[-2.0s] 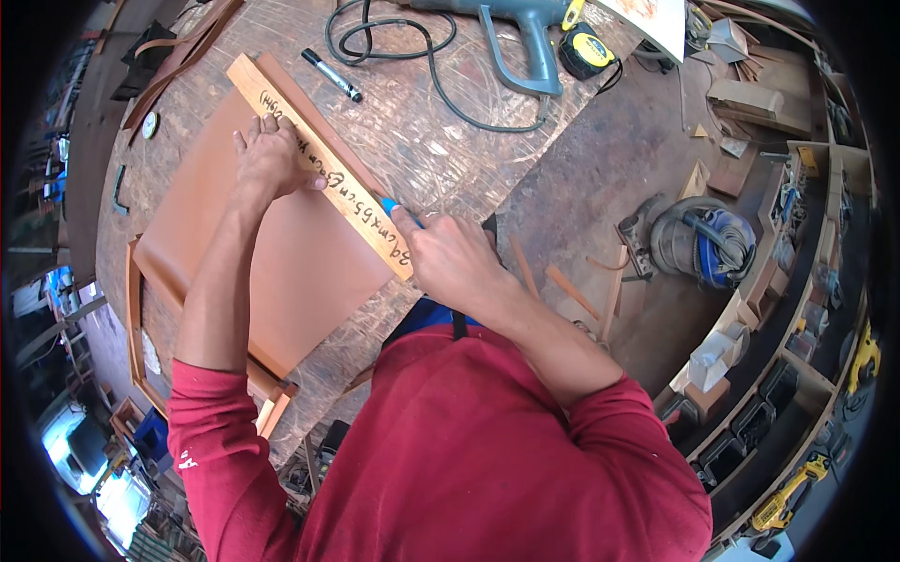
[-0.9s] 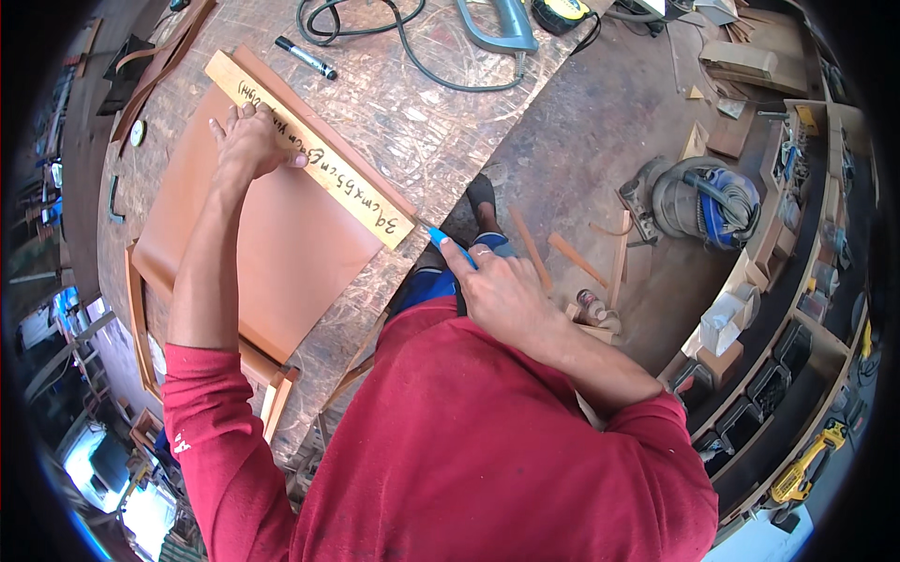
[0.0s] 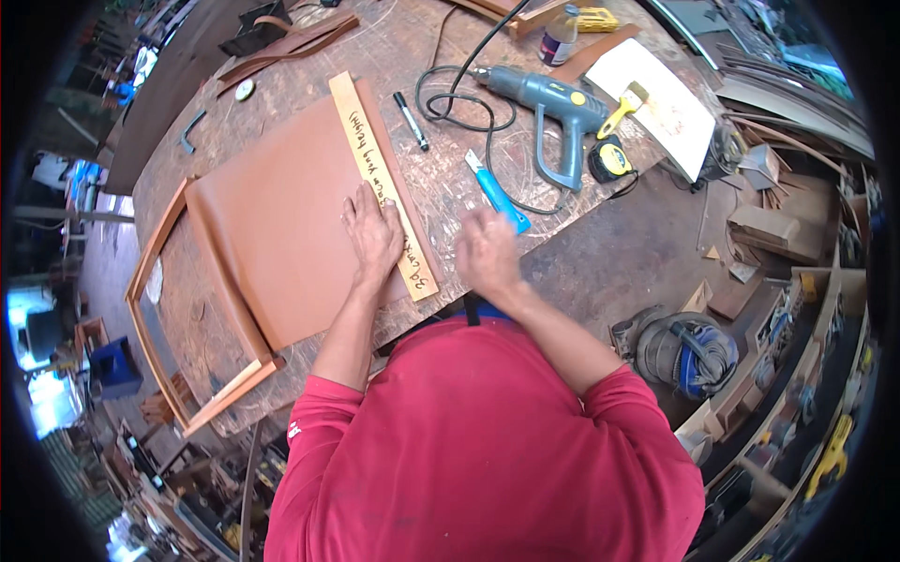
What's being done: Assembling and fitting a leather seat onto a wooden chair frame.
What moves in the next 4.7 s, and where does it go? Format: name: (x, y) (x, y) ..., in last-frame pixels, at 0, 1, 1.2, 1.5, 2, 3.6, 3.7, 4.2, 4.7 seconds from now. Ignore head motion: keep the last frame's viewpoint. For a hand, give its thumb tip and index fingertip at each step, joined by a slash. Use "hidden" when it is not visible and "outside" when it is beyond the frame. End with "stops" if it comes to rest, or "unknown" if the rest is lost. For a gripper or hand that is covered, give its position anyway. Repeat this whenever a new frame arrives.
wooden straightedge with writing: (381, 183) (402, 147) (403, 147) (408, 146) (259, 238) (232, 207) (200, 220) (243, 211) (243, 211)
narrow leather offcut strip: (395, 171) (402, 183) (449, 136) (595, 186) (559, 158) (563, 150) stops
brown leather seat sheet: (285, 225) (285, 225) (285, 225) (285, 225) (285, 225) (281, 234) (255, 253) (117, 314) (44, 318)
wooden folding chair frame: (194, 306) (194, 306) (194, 306) (194, 306) (194, 306) (170, 338) (162, 342) (101, 372) (97, 367)
left hand: (390, 205)/(366, 182) (385, 207)/(359, 190) (385, 207)/(359, 190) (395, 208)/(359, 191) (293, 303)/(253, 294) (223, 321)/(218, 316) (200, 335)/(197, 327) (86, 384)/(92, 366) unknown
right hand: (462, 239)/(465, 212) (429, 213)/(431, 221) (474, 156)/(473, 162) (634, 197)/(620, 197) (592, 127)/(597, 105) (403, 182)/(412, 145) (381, 184)/(387, 147) (334, 212)/(337, 180) (258, 197)/(256, 204)

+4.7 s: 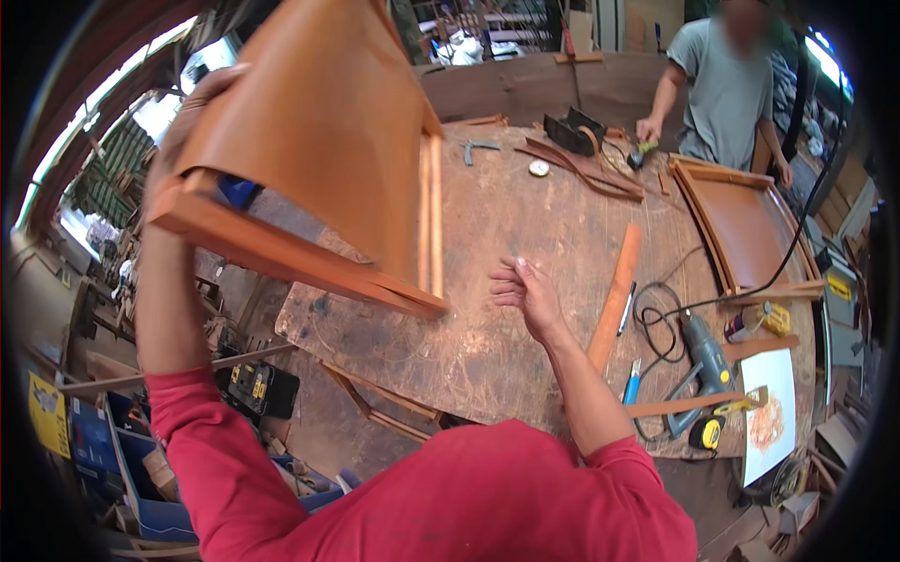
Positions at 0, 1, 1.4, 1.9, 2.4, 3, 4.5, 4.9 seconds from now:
brown leather seat sheet: (326, 126) (455, 125) (404, 66) (374, 83) (420, 150) (415, 120) (464, 145) (341, 171)
wooden folding chair frame: (316, 204) (373, 179) (386, 168) (372, 186) (365, 205) (367, 185) (462, 225) (440, 194)
left hand: (243, 67)/(268, 76) (339, 53)/(373, 48) (322, 33)/(380, 32) (231, 181)/(286, 120) (226, 154)/(279, 114) (276, 131)/(282, 95) (265, 201)/(269, 183) (288, 222)/(285, 210)
right hand: (516, 262)/(502, 260) (616, 95)/(591, 87) (351, 25)/(373, 29) (354, 25)/(363, 30) (511, 179)/(508, 178) (324, 257)/(369, 160) (447, 312)/(455, 288) (523, 325)/(534, 268)

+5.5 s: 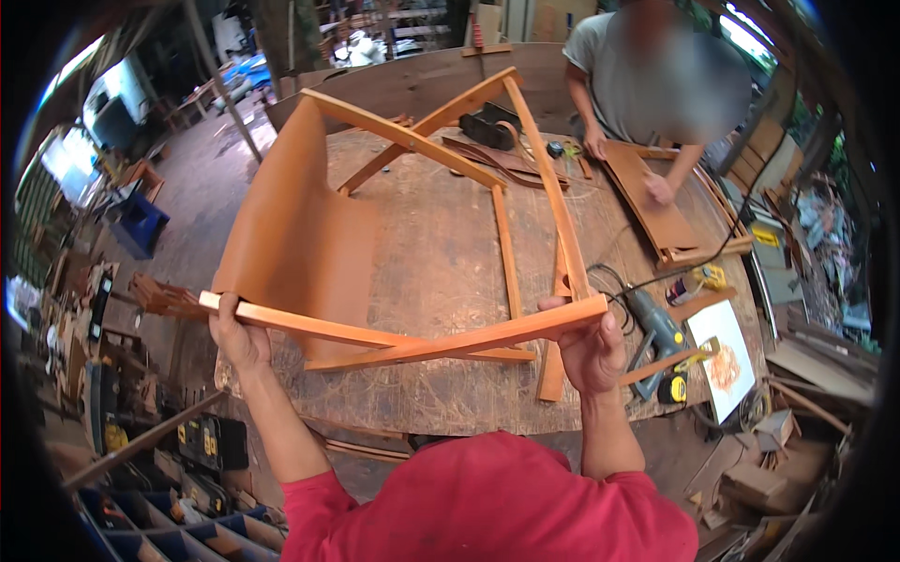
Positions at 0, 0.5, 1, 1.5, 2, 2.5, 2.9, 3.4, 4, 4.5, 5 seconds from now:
brown leather seat sheet: (298, 239) (325, 164) (452, 173) (418, 154) (361, 173) (309, 159) (334, 162) (307, 78) (318, 119) (301, 195) (307, 201)
wooden folding chair frame: (422, 239) (419, 216) (436, 164) (388, 151) (420, 204) (390, 195) (383, 208) (403, 203) (415, 234) (464, 251) (489, 249)
left hand: (230, 289)/(225, 275) (157, 193)/(158, 182) (309, 222)/(305, 181) (169, 115)/(181, 107) (165, 57)/(164, 60) (128, 137)/(147, 121) (207, 99)/(198, 161) unknown
right hand: (617, 315)/(574, 286) (435, 415)/(442, 361) (207, 313)/(252, 278) (238, 310)/(269, 236) (243, 58)/outside (201, 34)/(210, 12) (179, 28)/outside (326, 47)/(340, 9) (445, 173)/(450, 134) (512, 204)/(516, 172) (569, 267)/(562, 233)

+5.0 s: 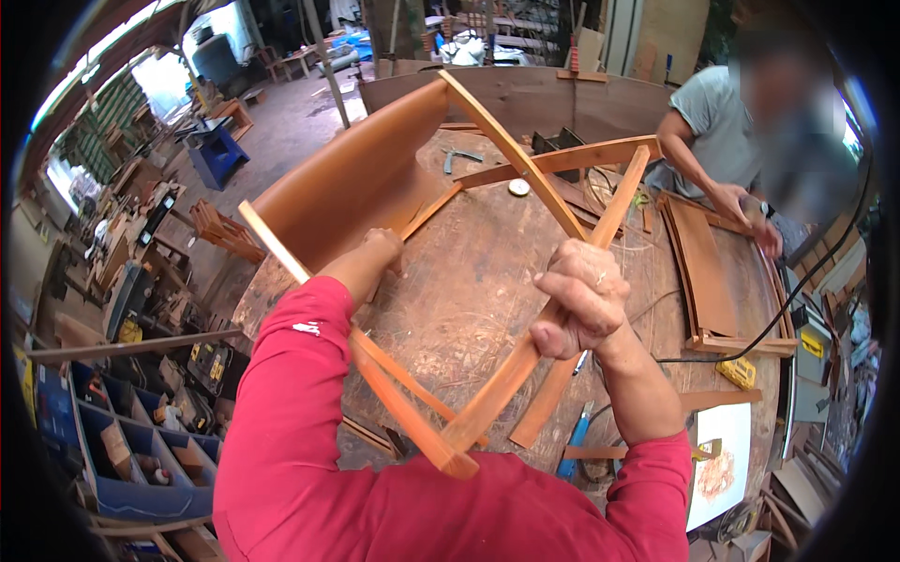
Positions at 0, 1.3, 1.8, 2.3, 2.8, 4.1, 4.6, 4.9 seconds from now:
brown leather seat sheet: (359, 183) (339, 159) (362, 197) (317, 181) (270, 81) (493, 184) (385, 194) (324, 214)
wooden folding chair frame: (457, 274) (453, 273) (538, 301) (425, 229) (384, 227) (534, 282) (447, 319) (367, 307)
left hand: (403, 276)/(389, 252) (335, 191)/(318, 169) (283, 199)/(270, 198) (189, 165)/(217, 166) (186, 187)/(264, 123) (447, 315)/(462, 312) (189, 116)/(194, 76) (164, 153)/(208, 132)
right hand: (535, 318)/(546, 280) (537, 326)/(548, 290) (507, 299)/(537, 286) (486, 147)/(496, 140) (405, 3)/(444, 4) (590, 108)/(594, 32) (609, 213)/(553, 8) (661, 327)/(565, 40)

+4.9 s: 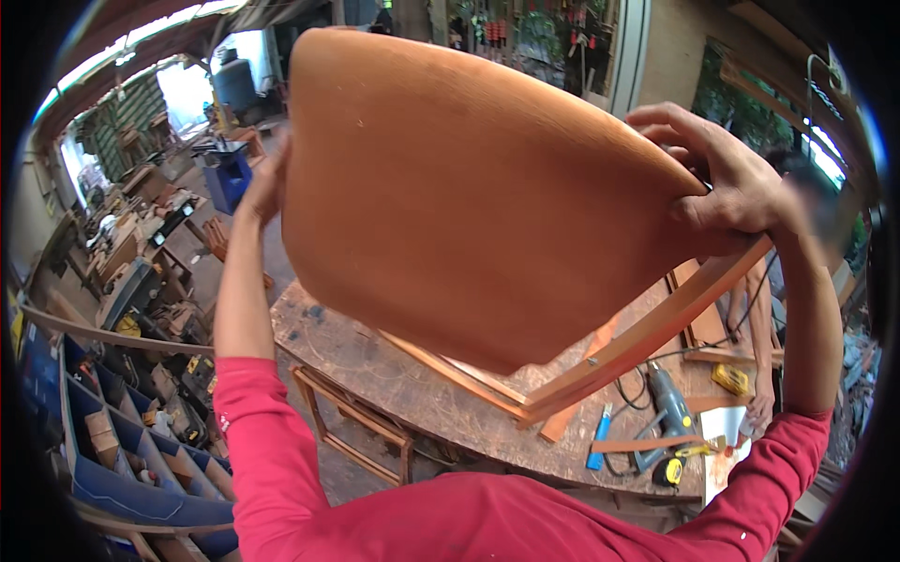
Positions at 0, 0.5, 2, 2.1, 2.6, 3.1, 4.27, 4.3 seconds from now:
brown leather seat sheet: (471, 197) (386, 222) (410, 204) (411, 211) (410, 236) (456, 234) (461, 293) (462, 293)
wooden folding chair frame: (492, 267) (437, 266) (435, 277) (432, 288) (455, 299) (465, 299) (461, 331) (461, 331)
left hand: (279, 128)/(312, 128) (187, 189)/(232, 168) (429, 351)/(424, 341) (408, 350)/(413, 346) (290, 348)/(299, 350) (272, 288)/(288, 281) (428, 343)/(423, 324) (448, 356)/(445, 334)
right hand: (681, 219)/(633, 120) (627, 175)/(566, 115) (564, 151)/(516, 105) (556, 153)/(517, 105) (550, 159)/(520, 106) (583, 308)/(642, 234) (551, 328)/(558, 327) (552, 330)/(559, 329)

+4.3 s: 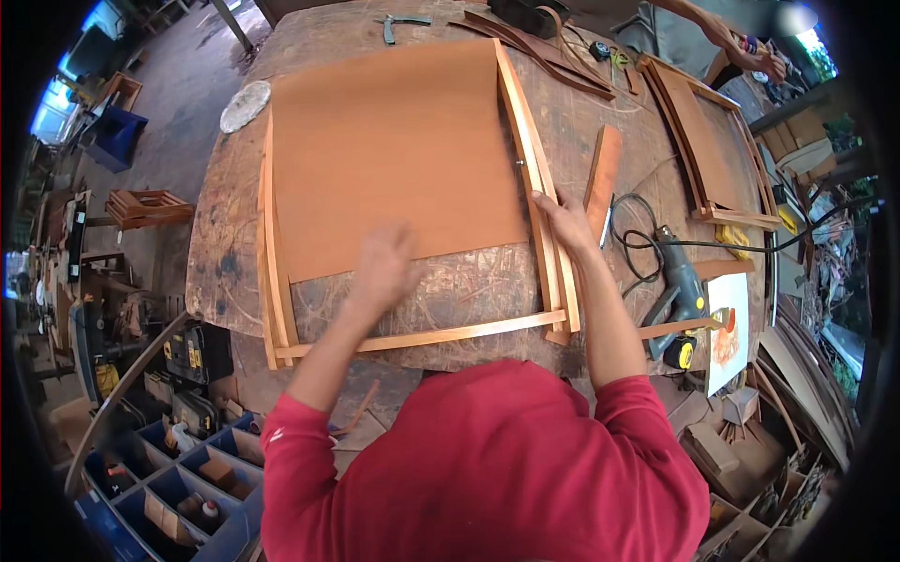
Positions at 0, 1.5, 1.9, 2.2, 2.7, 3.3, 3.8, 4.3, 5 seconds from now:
brown leather seat sheet: (397, 162) (386, 178) (378, 156) (376, 148) (388, 183) (383, 179) (393, 176) (392, 172) (389, 167)
wooden folding chair frame: (411, 211) (392, 211) stops
left hand: (404, 258)/(392, 230) (413, 283)/(412, 273) (407, 230)/(400, 225) (339, 231)/(340, 211) (313, 289)/(322, 279) (299, 284)/(281, 276) (305, 282)/(307, 266) (302, 294)/(303, 282) (350, 240)/(340, 224)
right hand: (536, 193)/(541, 183) (473, 292)/(463, 269) (506, 220)/(493, 206) (494, 188)/(479, 179) (513, 270)/(502, 262) (484, 275)/(484, 271) (482, 275)/(479, 268) (480, 277)/(481, 270) (457, 238)/(464, 216)

